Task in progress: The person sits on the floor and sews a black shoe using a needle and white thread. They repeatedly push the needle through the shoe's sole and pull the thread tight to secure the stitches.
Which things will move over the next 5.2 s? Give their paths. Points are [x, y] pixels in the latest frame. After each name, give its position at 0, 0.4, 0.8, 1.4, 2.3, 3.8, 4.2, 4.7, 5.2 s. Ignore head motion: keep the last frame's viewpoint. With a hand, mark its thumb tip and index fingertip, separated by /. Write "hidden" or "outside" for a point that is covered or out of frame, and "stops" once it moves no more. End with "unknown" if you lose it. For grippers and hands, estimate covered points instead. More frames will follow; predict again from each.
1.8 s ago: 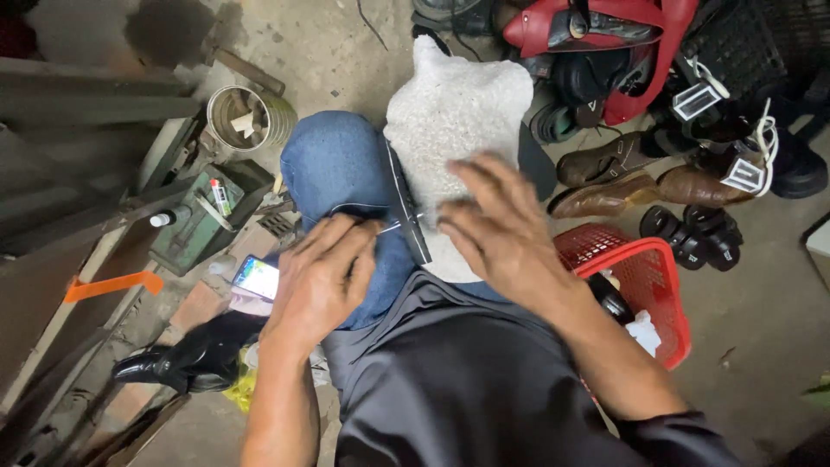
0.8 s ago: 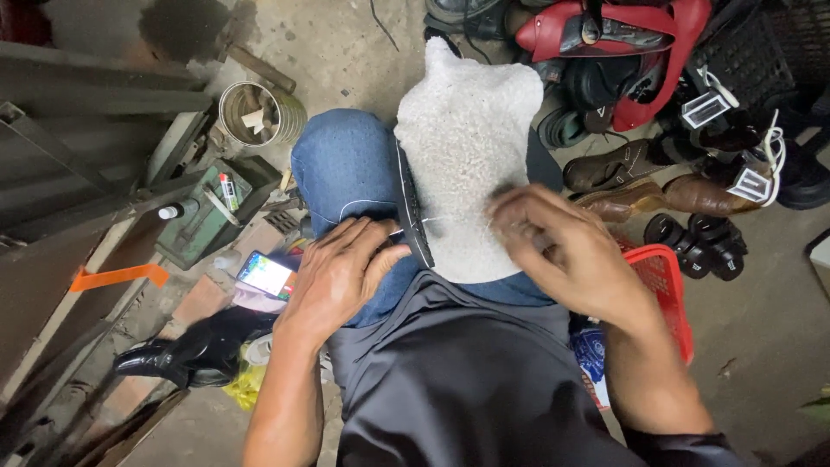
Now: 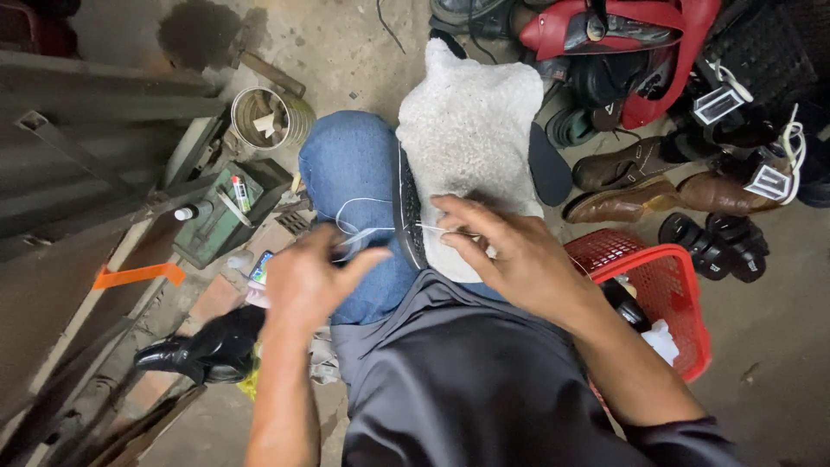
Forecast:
black shoe sole with white stitching: [409, 208] [409, 208] [409, 208] [420, 190] [446, 178] [443, 177] [438, 182] [435, 181] [461, 181]
wooden-handled sewing awl: [345, 243] [343, 253] [384, 248] [394, 232] [124, 354] [430, 248] [439, 261] [435, 258] [438, 221]
white thread: [366, 201] [358, 202] [350, 203] [345, 204] [293, 249] [350, 213] [355, 215] [350, 217] [373, 200]
left hand: [379, 257]/[339, 258] [374, 249]/[349, 256] [401, 241]/[402, 228] [411, 230]/[403, 241] [18, 351]/[45, 340] [436, 229]/[441, 225] [446, 235]/[456, 224] [439, 235]/[452, 220] [433, 232]/[446, 210]
right hand: [451, 240]/[437, 204] [476, 256]/[471, 273] [420, 264]/[426, 199] [444, 243]/[469, 243] [492, 215]/[509, 223] [487, 215]/[515, 226] [589, 171]/[585, 192] [481, 237]/[492, 217] [515, 212]/[539, 225]

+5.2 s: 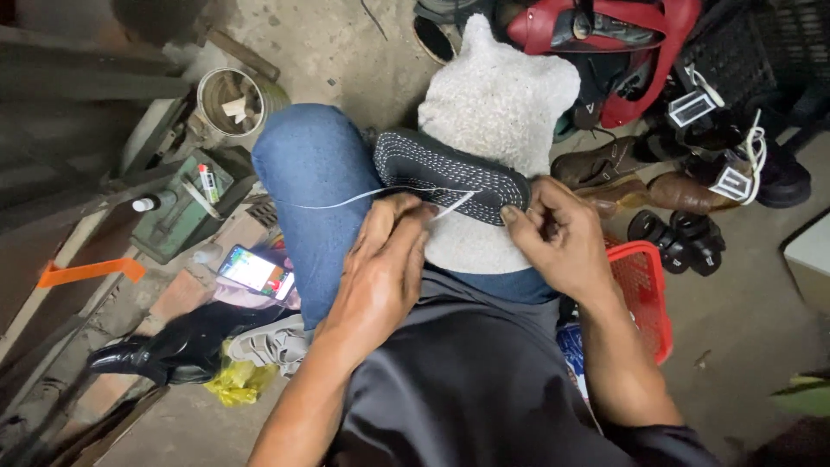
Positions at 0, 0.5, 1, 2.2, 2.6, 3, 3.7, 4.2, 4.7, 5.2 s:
black shoe sole with white stitching: [451, 176] [449, 173] [450, 174] [406, 198] [406, 198] [406, 198] [406, 198] [403, 189] [426, 184] [438, 171]
wooden-handled sewing awl: [432, 219] [463, 208] [463, 207] [394, 227] [398, 226] [368, 232] [326, 258] [361, 260] [410, 217] [114, 355]
white thread: [363, 196] [363, 196] [363, 196] [363, 196] [355, 203] [347, 200] [334, 208] [322, 207] [331, 203] [268, 250]
left hand: [427, 231]/[440, 208] [445, 236]/[471, 214] [441, 237]/[471, 215] [393, 234]/[400, 229] [405, 234]/[400, 225] [393, 244]/[351, 242] [361, 243]/[352, 251] [393, 258]/[401, 257] [416, 211]/[420, 209] outside/[21, 358]
right hand: [506, 210]/[529, 224] [508, 207]/[531, 228] [507, 206]/[532, 227] [459, 208]/[457, 192] [467, 240]/[450, 238] [451, 234]/[439, 189] [516, 233]/[508, 267] [412, 244]/[437, 223] [449, 226]/[480, 240] [482, 207]/[491, 213]

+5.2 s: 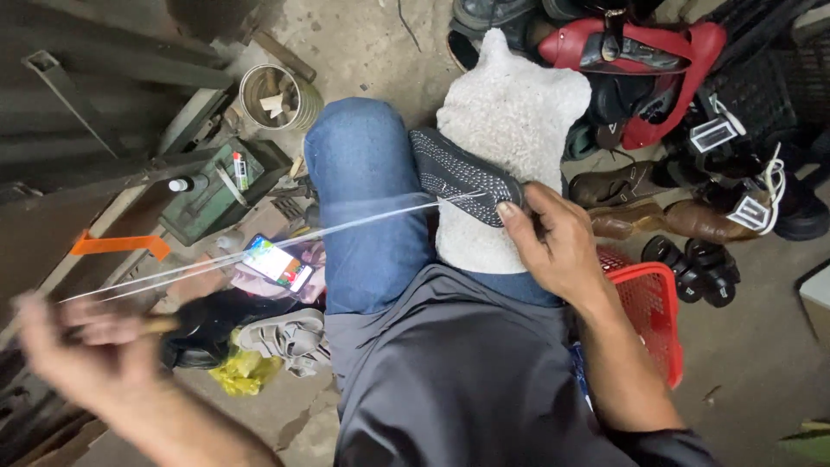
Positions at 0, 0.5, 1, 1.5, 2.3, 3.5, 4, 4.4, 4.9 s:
black shoe sole with white stitching: [467, 175] [468, 178] [466, 180] [458, 183] [470, 180] [470, 178] [461, 177] [436, 194] [436, 194]
wooden-handled sewing awl: [140, 324] [318, 241] [443, 254] [439, 259] [460, 257] [486, 213] [476, 216] [434, 222] [435, 220]
white thread: [292, 241] [389, 214] [363, 205] [350, 206] [361, 201] [363, 192] [363, 192] [363, 192] [371, 186]
left hand: [39, 309]/[58, 316] [341, 222]/[331, 186] [459, 244]/[476, 223] [456, 244]/[473, 222] [470, 243]/[489, 234] [460, 239]/[490, 222] [454, 236]/[482, 222] [405, 239]/[444, 228] [408, 231]/[436, 227]
right hand: [507, 212]/[514, 219] [512, 207]/[525, 227] [560, 186]/[562, 198] [516, 205]/[506, 192] [512, 232]/[542, 245] [516, 211]/[541, 232] [492, 221]/[509, 225] [524, 188]/[528, 161] [502, 230]/[484, 222]

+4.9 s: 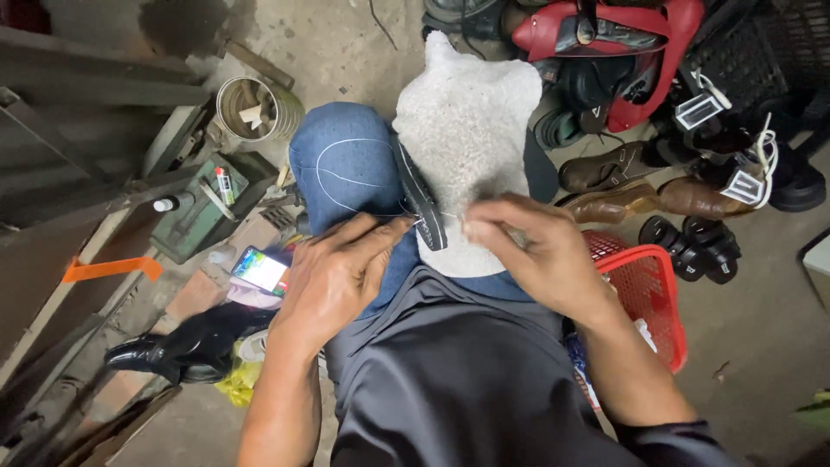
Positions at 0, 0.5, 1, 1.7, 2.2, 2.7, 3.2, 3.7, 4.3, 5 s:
black shoe sole with white stitching: [420, 196] [420, 196] [420, 196] [420, 196] [423, 183] [444, 182] [455, 178] [463, 179] [456, 179] [452, 178]
wooden-handled sewing awl: [410, 224] [404, 226] [320, 248] [363, 253] [398, 260] [404, 240] [99, 314] [426, 234] [260, 209] [443, 235]
white thread: [333, 198] [335, 199] [334, 206] [323, 209] [321, 206] [320, 210] [285, 232] [359, 202] [360, 182] [359, 186]
left hand: [383, 238]/[412, 231] [399, 235]/[408, 233] [353, 255]/[313, 261] [389, 243]/[394, 235] [421, 233]/[405, 261] [423, 234]/[423, 241] outside/[13, 316] [432, 232]/[437, 193] [278, 183]/[254, 155] [468, 207]/[478, 203]
right hand: [479, 229]/[460, 222] [463, 241]/[442, 199] [461, 242]/[443, 228] [492, 241]/[486, 234] [430, 229]/[451, 224] [475, 221]/[495, 230] [504, 207]/[514, 212] [512, 210]/[522, 213] [505, 204]/[514, 211] [566, 161]/[570, 159]

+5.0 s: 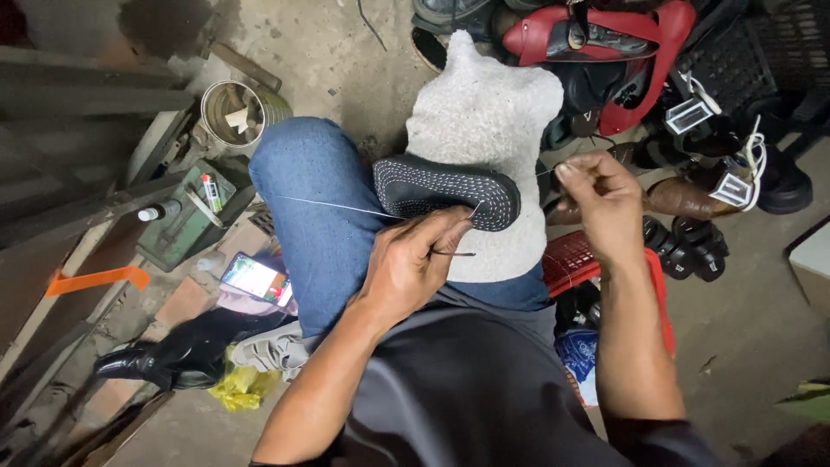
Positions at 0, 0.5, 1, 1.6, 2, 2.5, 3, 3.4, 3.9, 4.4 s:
black shoe sole with white stitching: [446, 193] [441, 190] [441, 190] [454, 198] [470, 214] [473, 218] [471, 218] [459, 215] [420, 220] [412, 222]
wooden-handled sewing awl: [438, 253] [433, 249] [435, 245] [433, 216] [432, 212] [471, 226] [472, 225] [448, 221] [398, 204] [366, 212]
white thread: [350, 208] [350, 202] [353, 200] [391, 204] [391, 204] [391, 204] [391, 204] [391, 204] hidden hidden
left hand: [462, 224]/[472, 219] [456, 221]/[466, 216] [458, 214]/[467, 210] [441, 230]/[448, 205] [427, 237]/[436, 197] [449, 260]/[472, 238] [448, 258]/[474, 241] [422, 249]/[449, 230] [379, 217]/[407, 206] [359, 221]/[378, 215]
right hand: [562, 169]/[566, 166] [521, 195]/[516, 213] [487, 227]/[506, 205] [504, 215]/[510, 225] [501, 197]/[516, 206] [491, 224]/[513, 231] [490, 227]/[512, 232] [465, 218]/[505, 232] [409, 218]/[448, 223] [492, 163]/[498, 147]

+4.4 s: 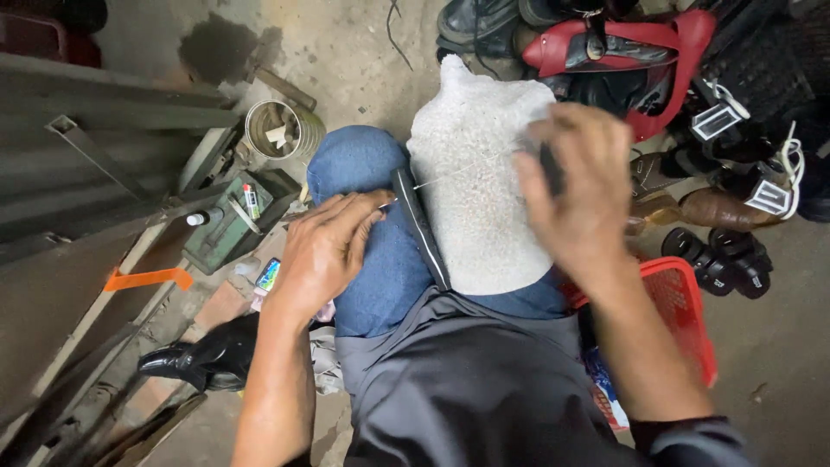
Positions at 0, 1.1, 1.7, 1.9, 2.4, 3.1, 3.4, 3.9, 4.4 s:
black shoe sole with white stitching: [420, 227] [420, 227] [420, 227] [420, 227] [420, 227] [434, 211] [460, 212] stops
wooden-handled sewing awl: [386, 204] [405, 196] [362, 201] [344, 216] [378, 208] [370, 243] [413, 218] [384, 223] [412, 204]
white thread: hidden [442, 196] [393, 165] [403, 181] [381, 178] [328, 204] [406, 182] [416, 191] [422, 181]
left hand: [380, 211]/[397, 207] [412, 198]/[405, 204] [384, 203]/[354, 224] [371, 211]/[361, 224] [397, 207]/[388, 169] [387, 222]/[365, 265] [421, 211]/[409, 199] [397, 225]/[407, 215] [414, 202]/[412, 194]
right hand: [504, 157]/[511, 141] [467, 205]/[452, 163] [498, 211]/[491, 202] [599, 217]/[599, 225] [535, 137]/[572, 99] [431, 206]/[465, 216] [478, 210]/[502, 227] [468, 207]/[497, 228] [478, 212]/[503, 229]

